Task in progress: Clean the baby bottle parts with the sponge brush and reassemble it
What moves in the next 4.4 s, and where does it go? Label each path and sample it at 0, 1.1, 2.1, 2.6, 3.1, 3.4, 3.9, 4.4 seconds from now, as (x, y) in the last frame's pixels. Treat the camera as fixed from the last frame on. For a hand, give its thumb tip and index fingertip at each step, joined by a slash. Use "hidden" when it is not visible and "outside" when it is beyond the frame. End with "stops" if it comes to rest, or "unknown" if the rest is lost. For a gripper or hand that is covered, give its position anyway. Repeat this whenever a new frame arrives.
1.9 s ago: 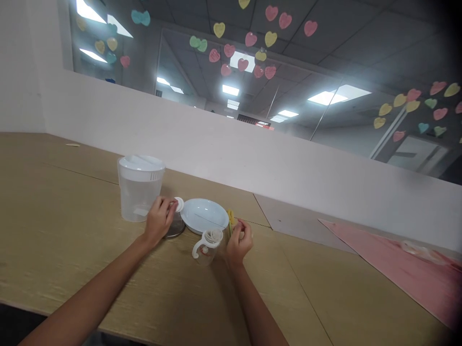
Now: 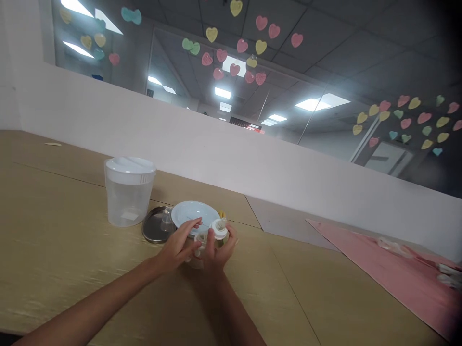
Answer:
white bottle collar ring: (219, 230) (204, 231) (201, 230) (200, 230) (199, 232) (201, 234) (204, 233) hidden
translucent silicone nipple: (220, 225) (209, 227) hidden hidden hidden (204, 228) (206, 228) hidden
left hand: (200, 241)/(203, 218) (198, 248)/(201, 226) stops
right hand: (213, 232)/(225, 225) (215, 232)/(212, 234) (199, 243)/(195, 243) (192, 249)/(188, 244) (197, 245)/(193, 243) (210, 236)/(208, 230) (207, 236)/(210, 224) unknown

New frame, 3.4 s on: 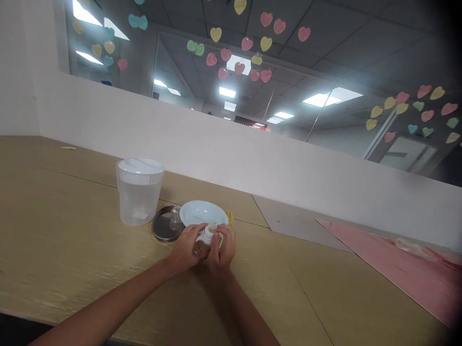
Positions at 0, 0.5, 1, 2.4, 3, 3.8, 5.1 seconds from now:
left hand: (207, 247)/(209, 226) (208, 247)/(210, 226) (207, 246)/(208, 225) (202, 250)/(206, 223) (204, 249)/(206, 224) (208, 242)/(204, 222) (176, 218)/(180, 206)

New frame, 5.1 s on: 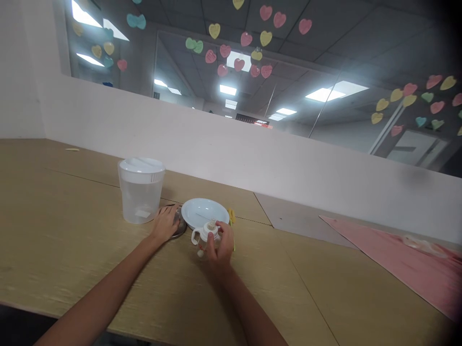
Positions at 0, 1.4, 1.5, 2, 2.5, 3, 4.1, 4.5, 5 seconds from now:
clear dome bottle cap: (177, 217) (224, 221) (222, 221) (213, 226) stops
left hand: (178, 217)/(181, 205) (212, 247)/(209, 218) (212, 247)/(208, 218) (210, 244)/(211, 224) (210, 245)/(209, 222) (208, 243)/(209, 221) (209, 242)/(210, 223) stops
right hand: (213, 234)/(216, 223) (222, 223)/(234, 210) unknown

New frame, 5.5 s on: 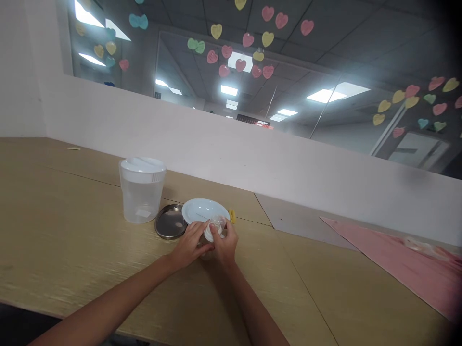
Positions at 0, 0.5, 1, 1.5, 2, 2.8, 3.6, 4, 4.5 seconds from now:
clear dome bottle cap: (217, 226) (218, 225) (226, 225) (230, 218) hidden hidden hidden hidden hidden
right hand: (213, 224)/(218, 218) (212, 225)/(221, 215) (218, 226)/(232, 212) (228, 223)/(235, 209) (223, 222)/(219, 214) (223, 221)/(217, 215) (207, 229)/(211, 224) (216, 233)/(210, 225) (222, 218)/(215, 221)

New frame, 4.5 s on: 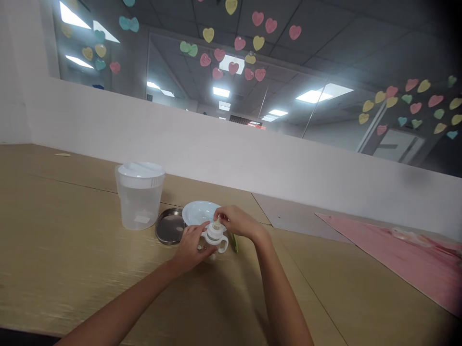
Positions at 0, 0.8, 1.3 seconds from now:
white bottle collar ring: (215, 232) (224, 199) (228, 198)
translucent silicone nipple: (217, 223) (230, 196) (233, 194)
left hand: (216, 247)/(211, 222) (210, 213)/(214, 211) (207, 214)/(210, 212)
right hand: (224, 220)/(217, 223) (239, 193)/(232, 190) (240, 194)/(234, 191)

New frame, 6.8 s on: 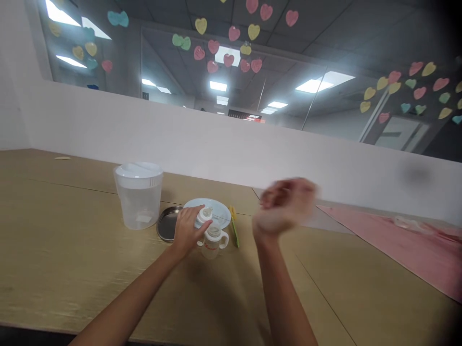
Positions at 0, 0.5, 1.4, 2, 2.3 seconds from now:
left hand: (210, 220)/(205, 208) (206, 216)/(202, 205) (205, 216)/(202, 203) (205, 219)/(203, 205) (201, 214)/(200, 205)
right hand: (272, 177)/(254, 173) (203, 208)/(204, 211) (203, 206)/(203, 206) (207, 211)/(204, 210) (211, 204)/(209, 204)

